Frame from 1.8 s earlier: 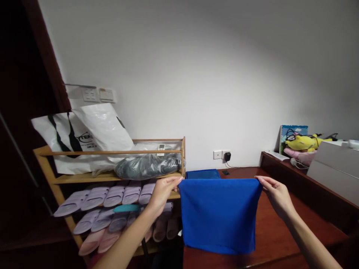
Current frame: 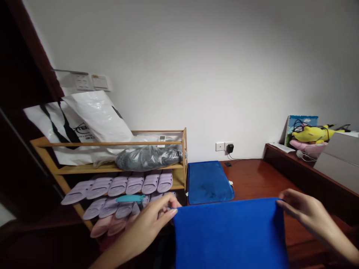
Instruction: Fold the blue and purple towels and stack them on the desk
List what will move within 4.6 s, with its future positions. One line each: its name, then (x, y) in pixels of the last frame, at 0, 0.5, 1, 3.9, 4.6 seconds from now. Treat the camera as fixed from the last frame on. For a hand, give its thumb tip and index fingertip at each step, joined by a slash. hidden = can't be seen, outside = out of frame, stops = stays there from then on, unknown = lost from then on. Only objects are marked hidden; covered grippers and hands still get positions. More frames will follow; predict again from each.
bright blue towel: (230, 235) (215, 210) (210, 203) (214, 210) (211, 202)
left hand: (177, 210)/(175, 213) (188, 187)/(189, 186) (195, 186)/(197, 179) (197, 228)/(203, 221) unknown
right hand: (277, 203)/(280, 204) (240, 185)/(240, 187) (223, 184)/(223, 180) (240, 222)/(237, 209) (219, 192)/(220, 183)

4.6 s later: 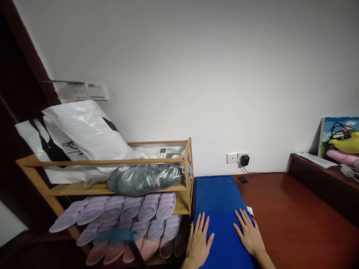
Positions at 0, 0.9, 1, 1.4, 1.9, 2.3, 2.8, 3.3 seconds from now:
bright blue towel: (225, 241) outside outside outside outside (236, 253) (229, 233) (229, 235)
stack of folded blue towels: (218, 195) (234, 243) stops
right hand: (235, 225)/(236, 210) outside outside outside (286, 216)/(292, 219) (261, 201)/(261, 202) (251, 199)/(248, 199) (226, 215)/(227, 204)

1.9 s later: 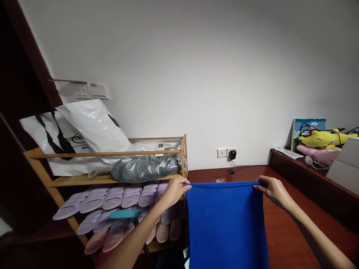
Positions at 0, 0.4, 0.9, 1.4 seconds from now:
bright blue towel: (227, 224) (220, 220) (217, 211) (217, 214)
left hand: (191, 185)/(190, 188) (195, 182)/(193, 182) (196, 185)/(194, 186) (210, 200)/(209, 191)
right hand: (253, 186)/(258, 188) (241, 183)/(241, 184) (235, 185)/(233, 185) (215, 199)/(216, 191)

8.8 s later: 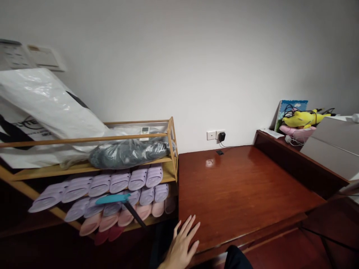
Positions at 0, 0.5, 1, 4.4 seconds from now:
bunch of crumpled blue towels: hidden hidden (268, 174) (248, 171)

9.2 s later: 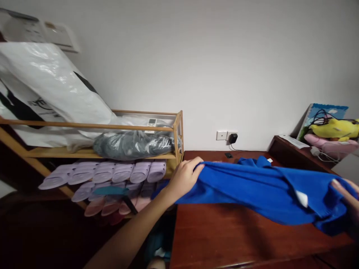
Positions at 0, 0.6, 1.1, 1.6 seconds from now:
blue towel with white tag: (258, 190) (244, 192) (226, 220) (225, 221)
left hand: (203, 165)/(206, 169) (205, 152)/(193, 164) (212, 221)/(213, 203) (213, 232)/(214, 210)

